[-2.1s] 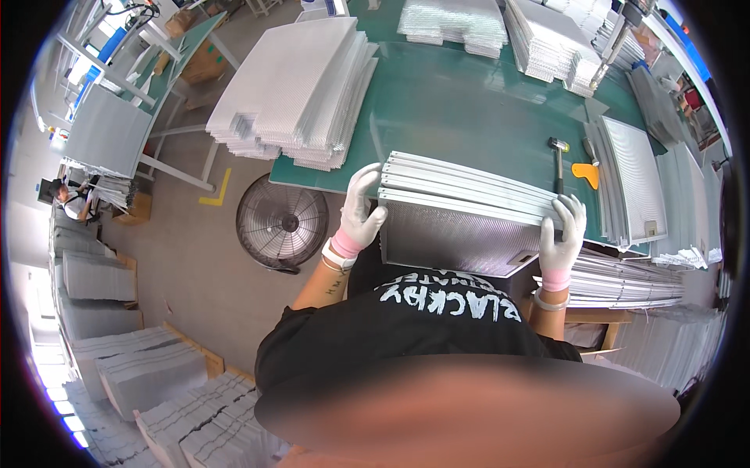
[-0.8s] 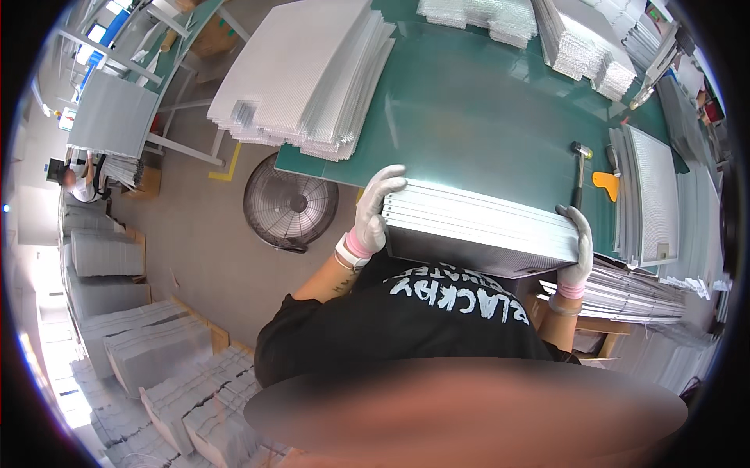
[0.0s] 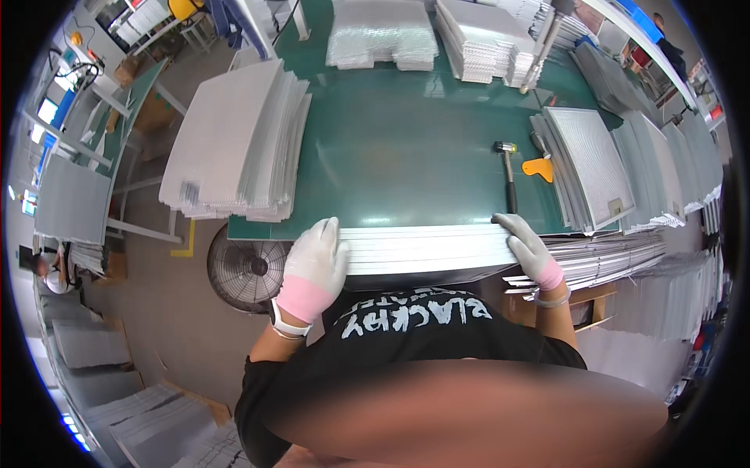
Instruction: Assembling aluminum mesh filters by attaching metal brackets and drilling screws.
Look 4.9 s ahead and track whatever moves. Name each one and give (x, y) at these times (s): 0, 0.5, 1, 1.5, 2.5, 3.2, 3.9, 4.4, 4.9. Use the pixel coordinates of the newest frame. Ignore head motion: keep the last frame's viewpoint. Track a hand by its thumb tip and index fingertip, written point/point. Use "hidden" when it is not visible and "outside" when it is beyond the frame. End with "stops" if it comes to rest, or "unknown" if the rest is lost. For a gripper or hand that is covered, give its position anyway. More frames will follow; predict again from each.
stack of aluminum mesh filters: (427, 253) (435, 258) (418, 257) (414, 265) (424, 263) (422, 279) stops
orange power screwdriver with gray screw feeder: (555, 16) (555, 16) (498, 7) (473, 51) (554, 78) (535, 90) (526, 91) (521, 103) (528, 95)
left hand: (345, 248)/(332, 216) (355, 256)/(343, 222) (353, 264)/(352, 226) (340, 245)/(365, 246) (325, 241)/(330, 238) (375, 245)/(387, 243) (354, 248)/(365, 250) (366, 253)/(382, 247) (378, 242)/(391, 238)
right hand: (513, 240)/(499, 218) (560, 115)/(580, 71) outside (565, 16)/outside (595, 62)/(587, 36) (598, 71)/(575, 41) (593, 72)/(570, 45) (597, 92)/(564, 47) (605, 81)/(581, 49)

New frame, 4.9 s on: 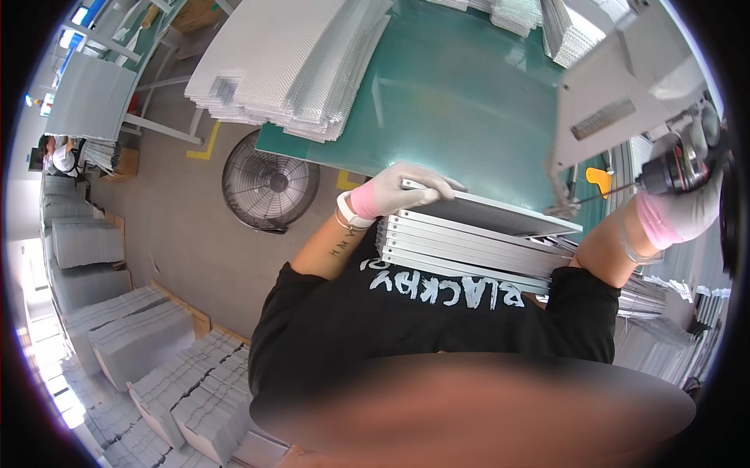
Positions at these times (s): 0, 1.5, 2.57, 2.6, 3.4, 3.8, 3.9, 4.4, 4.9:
aluminum mesh filter: (492, 212) (484, 220) (483, 219) (483, 219) (492, 208) (507, 204) stops
orange power screwdriver with gray screw feeder: (656, 123) (498, 101) (485, 103) (486, 103) (565, 63) (642, 68) (636, 68) (564, 76) (520, 83)
left hand: (436, 197)/(449, 198) (452, 211)/(465, 211) (447, 211)/(461, 204) (447, 211)/(461, 203) (441, 201)/(457, 195) (406, 220)/(415, 171) (411, 224)/(424, 189) (415, 209)/(417, 193) (416, 207)/(410, 190)
right hand: (718, 157)/(709, 115) (501, 129)/(542, 63) (498, 140)/(523, 57) (498, 142)/(521, 59) (618, 62)/(608, 28) unknown

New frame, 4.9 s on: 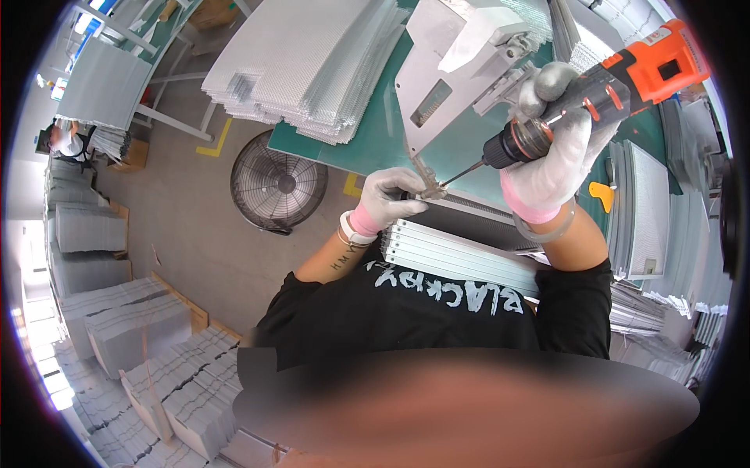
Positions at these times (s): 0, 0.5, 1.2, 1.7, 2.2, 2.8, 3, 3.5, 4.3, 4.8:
aluminum mesh filter: (480, 225) (474, 223) (474, 223) (492, 226) (494, 228) (493, 227) (482, 228) (493, 230) (506, 225) (502, 226)
orange power screwdriver with gray screw feeder: (527, 94) (516, 108) (504, 100) (677, 139) (661, 141) (667, 151) (667, 152) (660, 149) (665, 155) (614, 112)
left hand: (422, 212)/(417, 195) (424, 211)/(420, 196) (421, 210)/(419, 195) (405, 203)/(407, 192) (413, 203)/(416, 191) (404, 199)/(406, 187) (384, 192)/(383, 185) (418, 207)/(426, 194) (430, 198)/(438, 190) (450, 200)/(456, 192)
right hand: (578, 112)/(591, 72) (530, 158)/(548, 92) (517, 147)/(535, 83) unknown

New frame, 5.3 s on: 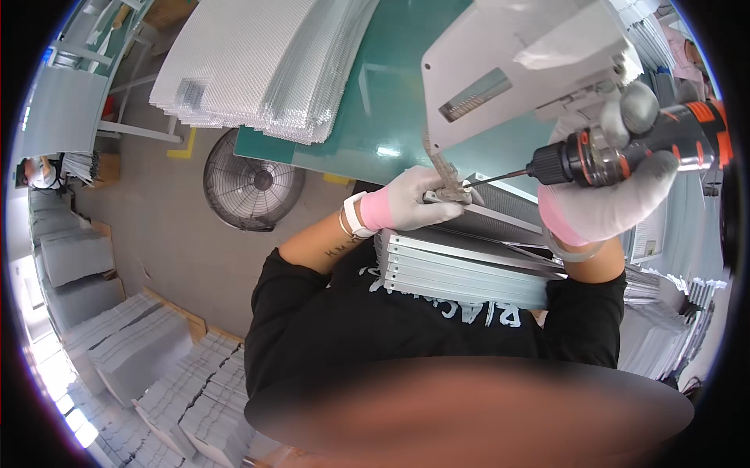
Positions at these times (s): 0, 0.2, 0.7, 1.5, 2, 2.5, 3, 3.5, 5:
aluminum mesh filter: (497, 225) (497, 225) (494, 224) (504, 223) (528, 232) hidden hidden hidden hidden
orange power screwdriver with gray screw feeder: (592, 105) (590, 108) (576, 117) (613, 102) (693, 157) (702, 111) (715, 137) hidden hidden
gray-handled manual screwdriver: hidden hidden hidden hidden hidden (683, 211) (626, 145) (670, 303) (661, 299)
left hand: (456, 211)/(466, 201) (457, 211)/(474, 203) (456, 209)/(472, 203) (465, 218)/(480, 204) (519, 225)/(557, 169) (649, 208)/(623, 205) (676, 180)/(659, 176) (705, 189)/(694, 191) (719, 229)/(685, 274)
right hand: (665, 168)/(654, 84) (670, 179)/(655, 118) (635, 187)/(598, 133) (690, 169)/(663, 118) unknown

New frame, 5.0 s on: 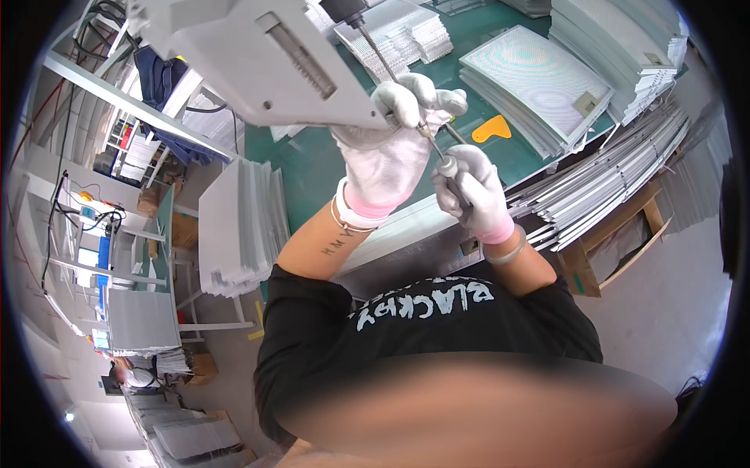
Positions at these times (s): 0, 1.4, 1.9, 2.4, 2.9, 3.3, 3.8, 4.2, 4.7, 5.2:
orange power screwdriver with gray screw feeder: (281, 41) (320, 29) (344, 29) (346, 29) (303, 33) (281, 31) (273, 28) (243, 35) (239, 36) (286, 30)
gray-handled manual screwdriver: (448, 166) (483, 151) (468, 157) (458, 123) (464, 130) (471, 169) (475, 179) (456, 162) (462, 148) (455, 153)
left hand: (307, 119)/(405, 133) (348, 86)/(406, 85) (355, 79)/(402, 79) (356, 81)/(398, 70) (330, 85)/(377, 94) (303, 101)/(384, 106) (302, 108)/(402, 114) (289, 116)/(386, 104) (290, 123)/(393, 101) (325, 110)/(420, 106)
right hand: (458, 175)/(445, 152) (502, 182)/(503, 156) (504, 163)/(484, 150) (487, 153)/(473, 126) (493, 136)/(477, 127) (494, 192)/(486, 169) (487, 201)/(488, 178) (485, 155)/(452, 151) (478, 157)/(462, 139) (462, 168)/(452, 140)

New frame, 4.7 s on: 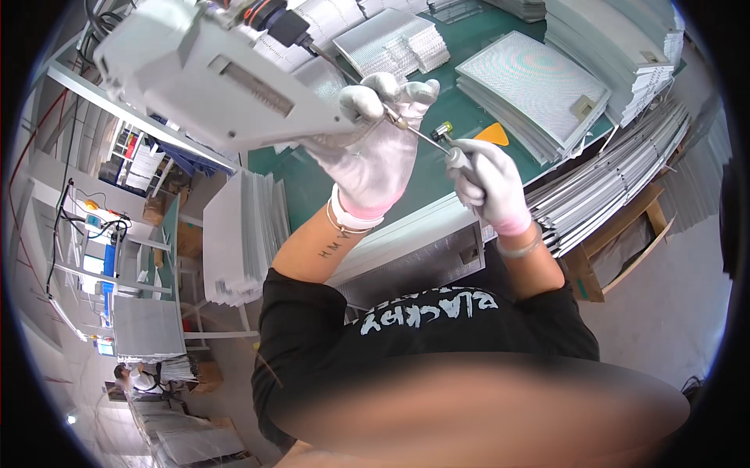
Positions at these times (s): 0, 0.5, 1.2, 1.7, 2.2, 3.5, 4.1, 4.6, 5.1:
orange power screwdriver with gray screw feeder: (232, 58) (277, 51) (255, 63) (261, 105) (253, 146) (321, 141) (330, 141) (325, 148) (319, 157)
gray-handled manual screwdriver: (455, 158) (449, 164) (491, 133) (476, 150) stops
left hand: (284, 140)/(380, 116) (317, 127)/(407, 120) (282, 120)/(352, 109) (295, 178)/(319, 153) (321, 263)/(336, 247) (353, 275)/(355, 272) (356, 288)/(350, 287) (350, 294)/(345, 291) (367, 279)/(372, 271)
right hand: (473, 166)/(456, 149) (457, 178)/(446, 150) (487, 132)/(485, 113) outside (217, 112)/(225, 104) (316, 100)/(303, 86) (317, 98)/(300, 88) unknown

